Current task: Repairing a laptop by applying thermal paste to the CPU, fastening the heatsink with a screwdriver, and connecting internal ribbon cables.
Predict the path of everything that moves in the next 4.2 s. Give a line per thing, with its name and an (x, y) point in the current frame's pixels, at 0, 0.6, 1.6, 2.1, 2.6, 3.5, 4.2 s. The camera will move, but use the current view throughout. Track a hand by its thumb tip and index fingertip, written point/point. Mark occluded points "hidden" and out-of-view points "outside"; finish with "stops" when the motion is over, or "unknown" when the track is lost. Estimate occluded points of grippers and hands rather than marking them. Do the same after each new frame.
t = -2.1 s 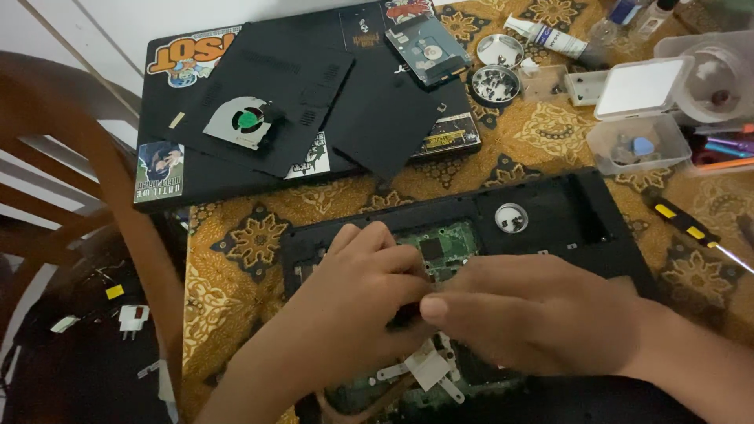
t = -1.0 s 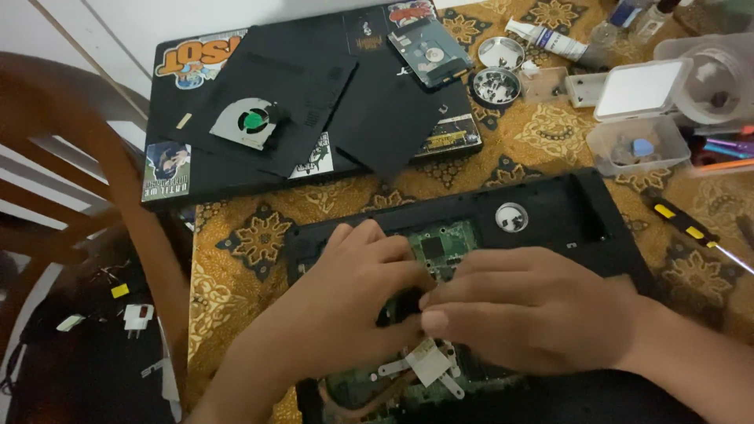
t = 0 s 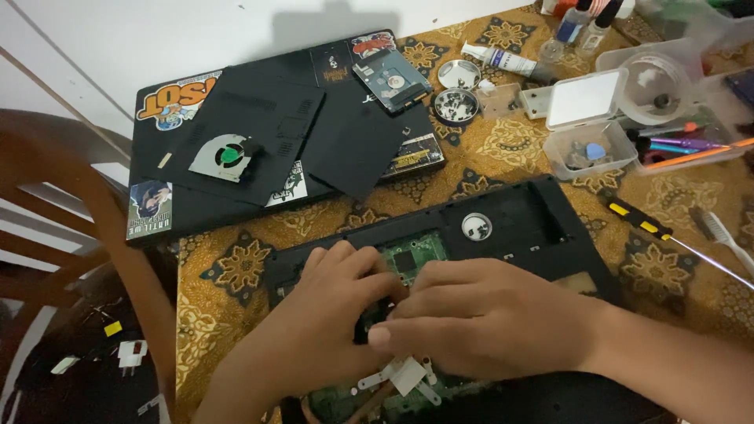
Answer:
left hand: (399, 339)/(401, 314) (410, 333)/(396, 320) (409, 334)/(398, 313) (375, 318)/(387, 306) (370, 325)/(382, 312) (371, 321)/(377, 316) (383, 328)/(376, 319)
right hand: (414, 345)/(377, 327) (411, 335)/(379, 308) (418, 337)/(390, 295) (430, 334)/(401, 286) (438, 338)/(402, 297) (427, 347)/(394, 310) (401, 337)/(393, 350)

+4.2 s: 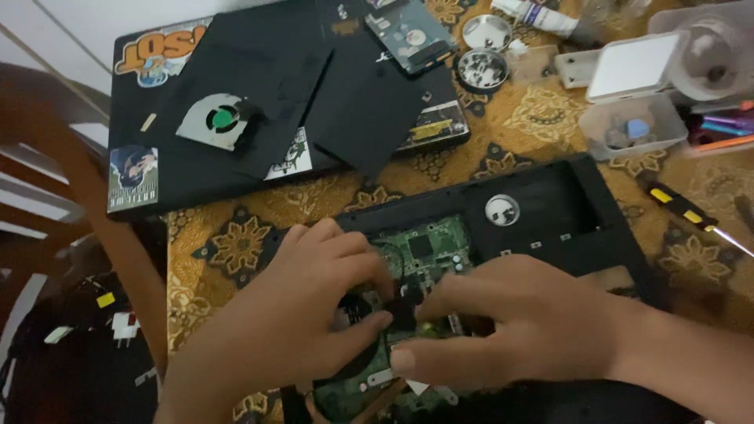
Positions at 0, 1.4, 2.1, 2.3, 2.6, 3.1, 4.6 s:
left hand: (398, 322)/(388, 310) (398, 294)/(395, 287) (397, 303)/(399, 290) stops
right hand: (422, 338)/(407, 345) (436, 342)/(412, 316) (433, 345)/(387, 324) (431, 343)/(402, 317) (414, 337)/(425, 336) (433, 341)/(406, 323) (442, 340)/(407, 300)

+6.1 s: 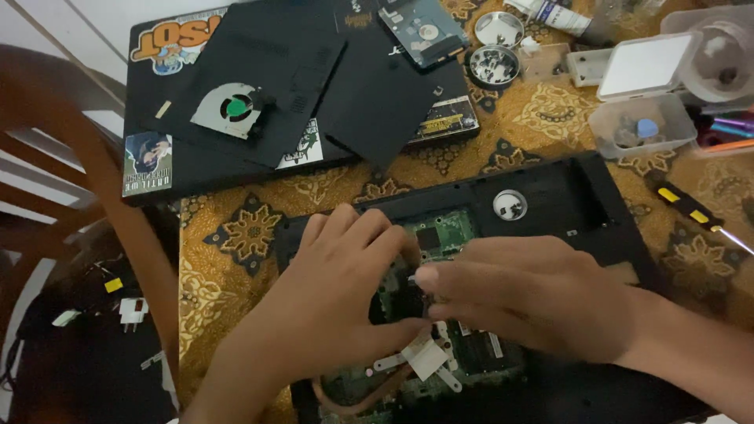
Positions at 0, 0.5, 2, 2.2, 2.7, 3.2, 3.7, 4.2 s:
green precision screwdriver: hidden (653, 72) (546, 149) (581, 133) (545, 192) (538, 207) (503, 260) (484, 322)
left hand: (428, 318)/(412, 274) (442, 317)/(424, 254) (455, 302)/(430, 253) (461, 275)/(449, 233) (478, 278)/(472, 250) (474, 273)/(466, 270) (468, 274)/(457, 270) (478, 349)/(464, 343)
right hand: (456, 322)/(433, 263) (610, 127)/outside (536, 191)/(544, 97) (556, 184)/(590, 73) (540, 231)/(577, 111) (530, 242)/(574, 123) (498, 281)/(477, 249) (484, 338)/(472, 321)

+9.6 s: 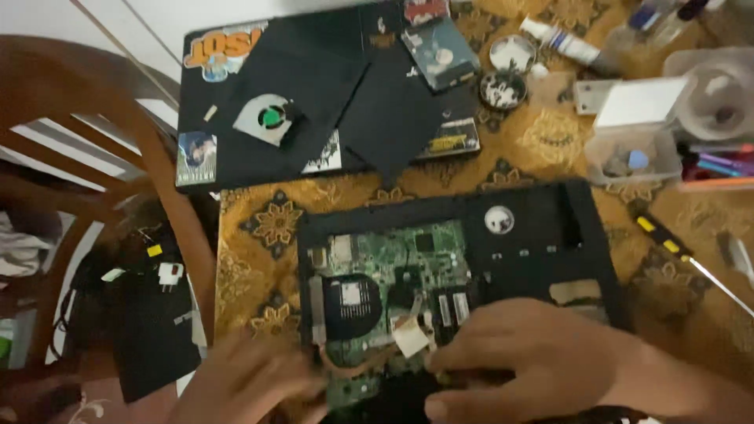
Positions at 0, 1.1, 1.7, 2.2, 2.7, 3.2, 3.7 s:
left hand: (342, 381)/(354, 361) (433, 352)/(426, 309) (434, 354)/(427, 317) (437, 361)/(427, 321) stops
right hand: (447, 403)/(426, 374) (443, 391)/(461, 397) (450, 388)/(436, 381) (447, 374)/(425, 374) (447, 410)/(425, 380) (438, 387)/(412, 375) (456, 394)/(422, 375)

